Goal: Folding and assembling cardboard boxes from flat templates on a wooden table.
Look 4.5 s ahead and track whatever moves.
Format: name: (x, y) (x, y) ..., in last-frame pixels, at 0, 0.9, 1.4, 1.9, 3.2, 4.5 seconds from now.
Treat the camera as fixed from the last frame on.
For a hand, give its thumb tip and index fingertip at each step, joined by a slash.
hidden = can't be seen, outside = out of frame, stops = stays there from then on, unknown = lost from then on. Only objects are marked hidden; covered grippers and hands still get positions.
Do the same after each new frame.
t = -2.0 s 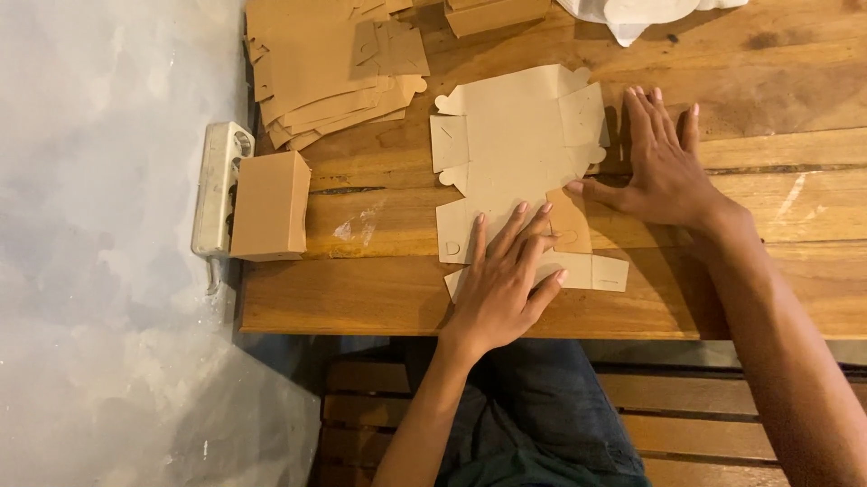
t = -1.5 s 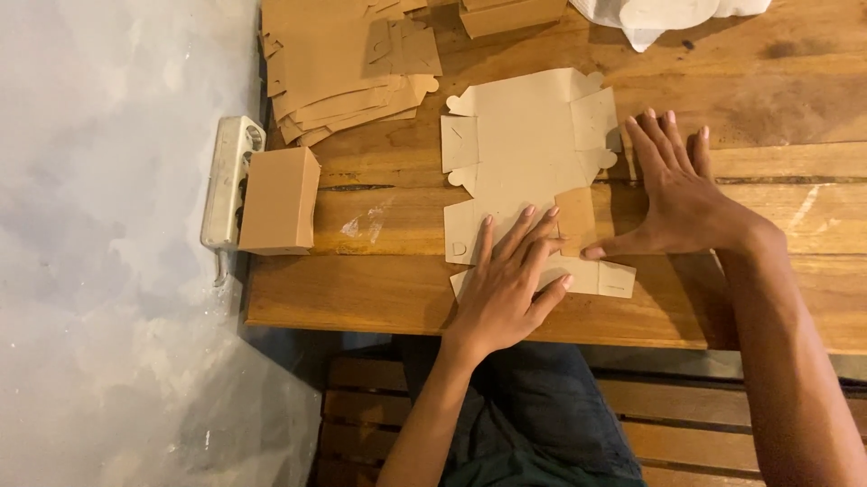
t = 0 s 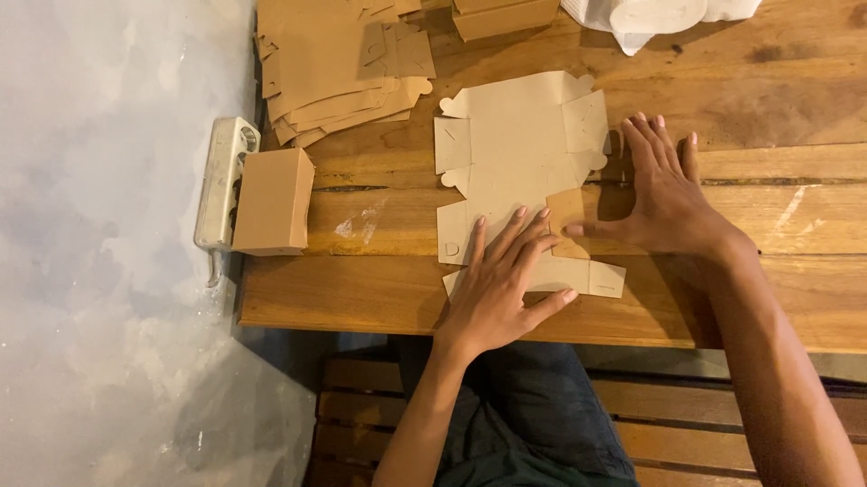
left hand: (572, 294)/(560, 243) (571, 294)/(558, 245) (571, 294)/(560, 242) (573, 294)/(563, 237) (574, 293)/(558, 242) (448, 269)/(441, 204)
right hand: (570, 238)/(623, 121) (577, 182)/(628, 122) (574, 248)/(625, 119) (570, 245)/(631, 117) (580, 259)/(634, 116) (584, 259)/(608, 131)

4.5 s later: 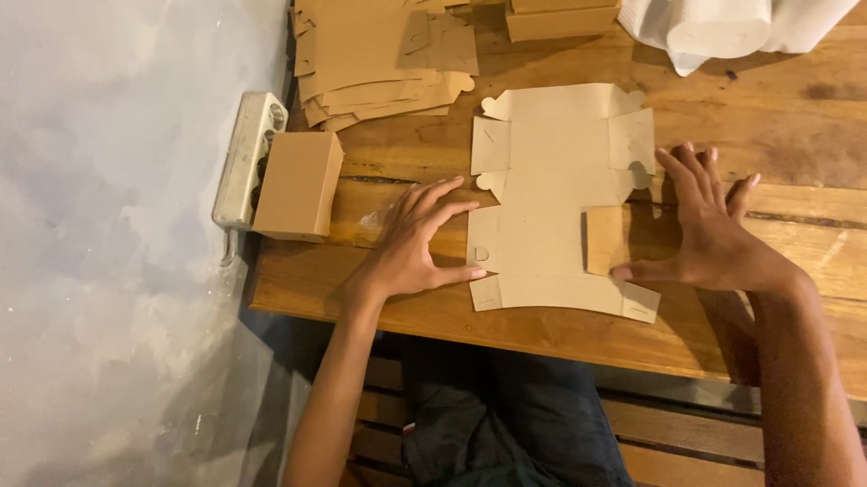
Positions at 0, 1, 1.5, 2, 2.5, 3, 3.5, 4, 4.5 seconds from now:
left hand: (482, 276)/(480, 207) (517, 248)/(520, 190) (512, 227)/(515, 166) (509, 273)/(517, 164) (507, 212)/(508, 156) (511, 264)/(511, 158) (512, 255)/(508, 155) (508, 212)/(502, 145) (511, 269)/(505, 152)
right hand: (621, 279)/(660, 151) (579, 220)/(544, 195) (539, 232)/(531, 221) (522, 274)/(509, 207) (523, 264)/(521, 210) (521, 274)/(506, 209) (523, 274)/(502, 209) (521, 275)/(502, 199) (524, 273)/(505, 201)

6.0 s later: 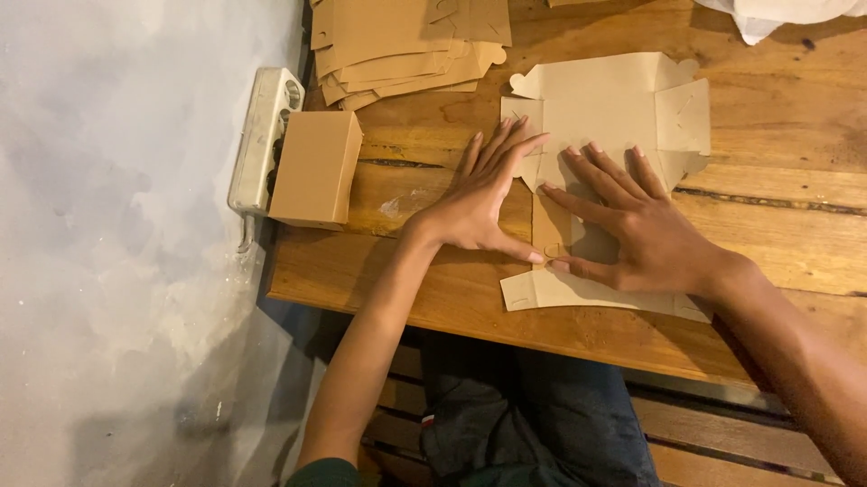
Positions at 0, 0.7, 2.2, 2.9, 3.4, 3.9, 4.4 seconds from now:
flat die-cut cardboard box template: (603, 184) (604, 185) (606, 186) (612, 190) (623, 151) (594, 253) (595, 244)
left hand: (543, 266)/(545, 135) (543, 202)/(543, 133) (546, 212)/(545, 135) (515, 231)/(532, 220) (528, 164)/(523, 115) (516, 189)/(525, 180) (559, 172)/(547, 126)
right hand: (561, 270)/(542, 189) (559, 271)/(540, 188) (559, 269)/(551, 175) (694, 215)/(666, 221) (769, 159)/(729, 154) (726, 184)/(719, 156) (704, 188)/(710, 199)

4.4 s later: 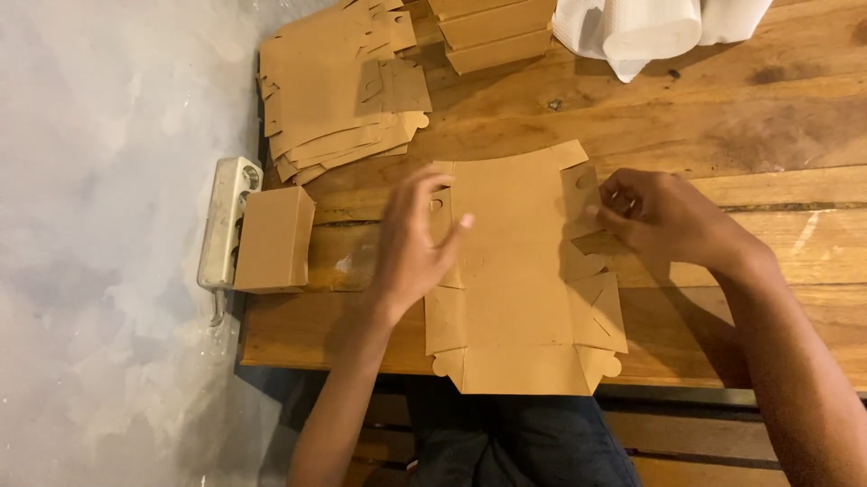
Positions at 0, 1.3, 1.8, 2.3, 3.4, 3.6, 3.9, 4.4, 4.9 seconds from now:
left hand: (467, 216)/(451, 179) (542, 238)/(541, 196) stops
right hand: (597, 210)/(608, 218) (559, 212)/(554, 121) (553, 180)/(567, 118) (558, 245)/(561, 124) (552, 196)/(568, 124) (560, 221)/(560, 131) (559, 249)/(562, 125) (559, 176)/(566, 126) (554, 213)/(560, 127)

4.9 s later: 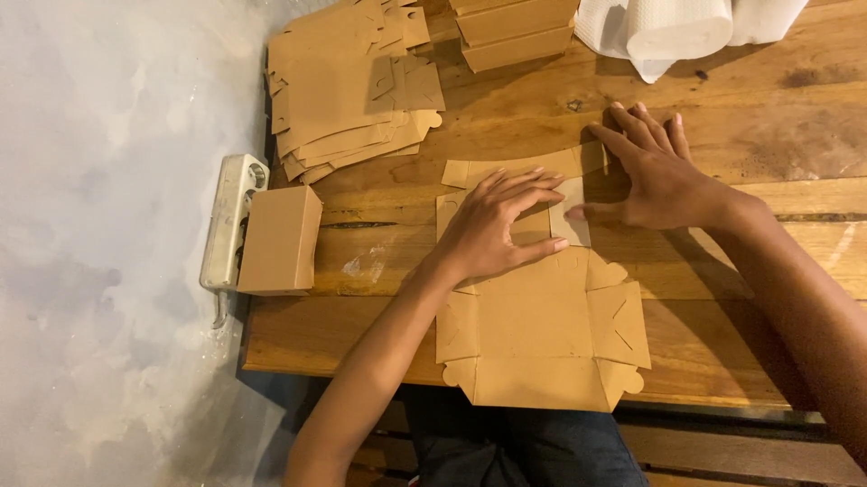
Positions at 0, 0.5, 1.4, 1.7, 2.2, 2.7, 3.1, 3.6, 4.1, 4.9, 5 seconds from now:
left hand: (565, 246)/(562, 200) (565, 247)/(562, 200) (565, 247)/(564, 200) (567, 247)/(564, 199) (501, 215)/(497, 173) (450, 242)/(435, 198) (454, 192)/(469, 187) (471, 227)/(474, 172) (475, 248)/(480, 173) (472, 200)/(465, 156) (473, 214)/(468, 159)
right hand: (575, 217)/(583, 127) (578, 245)/(586, 125) (580, 238)/(582, 129) (581, 247)/(581, 128) (581, 180)/(592, 128) (546, 235)/(521, 172) (547, 236)/(494, 191) (546, 241)/(488, 223) (556, 252)/(482, 232) stops

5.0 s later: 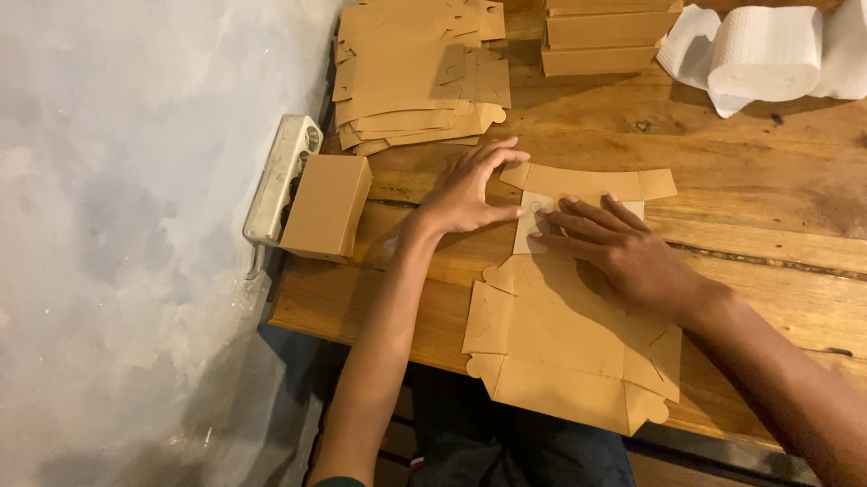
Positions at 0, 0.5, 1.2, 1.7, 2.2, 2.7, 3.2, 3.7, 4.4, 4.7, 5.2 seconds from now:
left hand: (524, 216)/(527, 161) (519, 253)/(530, 161) (530, 194)/(522, 154) (524, 248)/(529, 158) (523, 237)/(529, 159) (527, 193)/(525, 153) (523, 230)/(525, 159) (524, 223)/(524, 152) (526, 207)/(522, 148) (570, 261)/(555, 155) (515, 221)/(507, 211)
right hand: (596, 266)/(535, 236) (593, 265)/(538, 236) (597, 262)/(536, 238) (596, 264)/(536, 236) (599, 264)/(538, 234) (595, 261)/(537, 238) (597, 265)/(538, 236) (596, 264)/(536, 237) (689, 199)/(666, 174) (647, 225)/(638, 215) (704, 226)/(695, 231)

